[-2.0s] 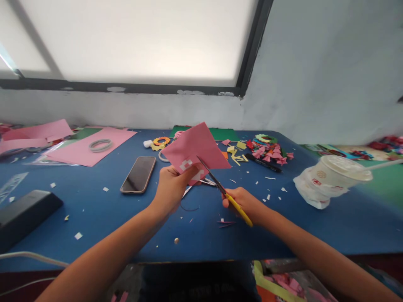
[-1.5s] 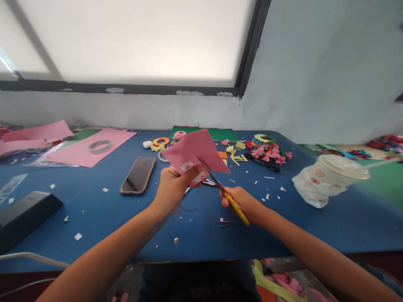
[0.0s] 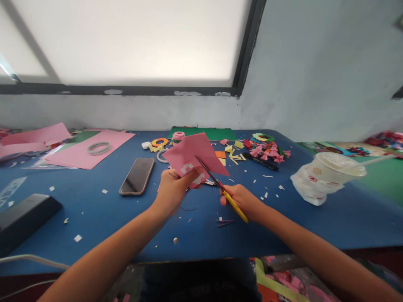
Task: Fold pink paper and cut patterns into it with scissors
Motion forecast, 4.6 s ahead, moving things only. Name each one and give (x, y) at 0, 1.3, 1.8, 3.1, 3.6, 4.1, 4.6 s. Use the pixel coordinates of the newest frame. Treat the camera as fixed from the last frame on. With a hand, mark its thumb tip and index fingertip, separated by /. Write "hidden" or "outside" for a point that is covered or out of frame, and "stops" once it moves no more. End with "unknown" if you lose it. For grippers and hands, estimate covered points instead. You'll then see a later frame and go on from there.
red and yellow handled scissors: (222, 189) (280, 161) (227, 163) (247, 173) (242, 168) (227, 191) (224, 199)
folded pink paper sheet: (196, 157) (204, 165) (205, 168) (213, 168) (199, 160) (191, 157) (196, 159)
left hand: (202, 169)/(200, 175) (204, 175)/(204, 182) (210, 181)/(209, 187) (205, 176)/(202, 185) (187, 158)/(184, 175) (176, 153)/(176, 169) (179, 161)/(176, 181)
right hand: (216, 196)/(219, 203) (250, 185)/(254, 191) (206, 177)/(215, 177) (212, 174)/(220, 180) (232, 173)/(226, 189) (235, 194)/(238, 211) (231, 206)/(233, 217)

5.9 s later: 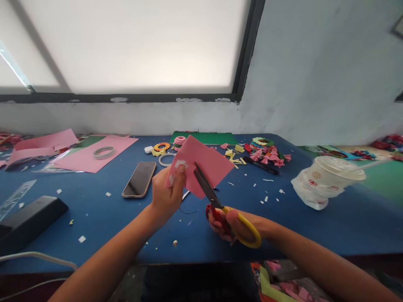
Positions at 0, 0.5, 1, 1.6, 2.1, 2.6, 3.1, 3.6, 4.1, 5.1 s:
red and yellow handled scissors: (218, 206) (219, 202) (217, 200) (219, 198) (225, 197) stops
right hand: (221, 212)/(220, 226) (209, 210)/(219, 214) (210, 208)/(214, 215) (208, 203)/(220, 210) (215, 204)/(230, 211) (216, 207)/(230, 213) (216, 207)/(226, 214) (219, 209)/(227, 212) (222, 209)/(227, 212) (216, 207)/(228, 213)

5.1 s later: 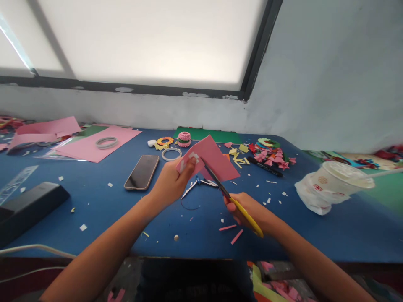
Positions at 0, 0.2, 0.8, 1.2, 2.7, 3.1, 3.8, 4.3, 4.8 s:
folded pink paper sheet: (210, 160) (210, 160) (210, 161) (210, 161) (210, 165) (211, 168) (214, 167) (214, 169) (216, 171)
left hand: (195, 160)/(188, 176) (195, 160)/(189, 176) (196, 160)/(189, 176) (196, 160)/(189, 176) (199, 163)/(191, 179) (201, 167)/(192, 183) (202, 165)/(192, 182) (204, 167)/(195, 182) (205, 169)/(197, 184)

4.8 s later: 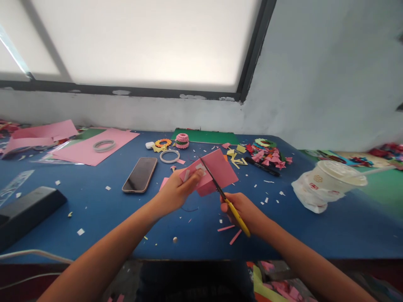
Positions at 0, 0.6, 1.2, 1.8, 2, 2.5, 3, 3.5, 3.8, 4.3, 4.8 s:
red and yellow handled scissors: (224, 198) (233, 185) (245, 178) (246, 177) (245, 176) (263, 183) stops
folded pink paper sheet: (213, 172) (216, 190) (216, 190) (216, 190) (216, 190) (215, 191) (211, 174) stops
small pink paper cutout: hidden (198, 176) (201, 185) (200, 188) (200, 189) (200, 191) (198, 206) stops
left hand: (202, 171)/(194, 186) (206, 175)/(195, 191) (209, 193)/(204, 193) (198, 195)/(201, 186) (194, 195)/(198, 177) (197, 181)/(193, 182) (204, 175)/(195, 182) (206, 171)/(202, 168) (205, 169)/(203, 169) (203, 171)/(197, 174) (203, 170)/(198, 173)
right hand: (217, 206)/(222, 212) (222, 189)/(235, 197) (243, 182)/(249, 177) (242, 181)/(247, 177) (242, 181)/(247, 176) (217, 187)/(219, 182) (216, 167)/(214, 169) (215, 170)/(215, 174) (218, 171)/(215, 171) (216, 173)/(213, 173) (216, 175)/(212, 173)

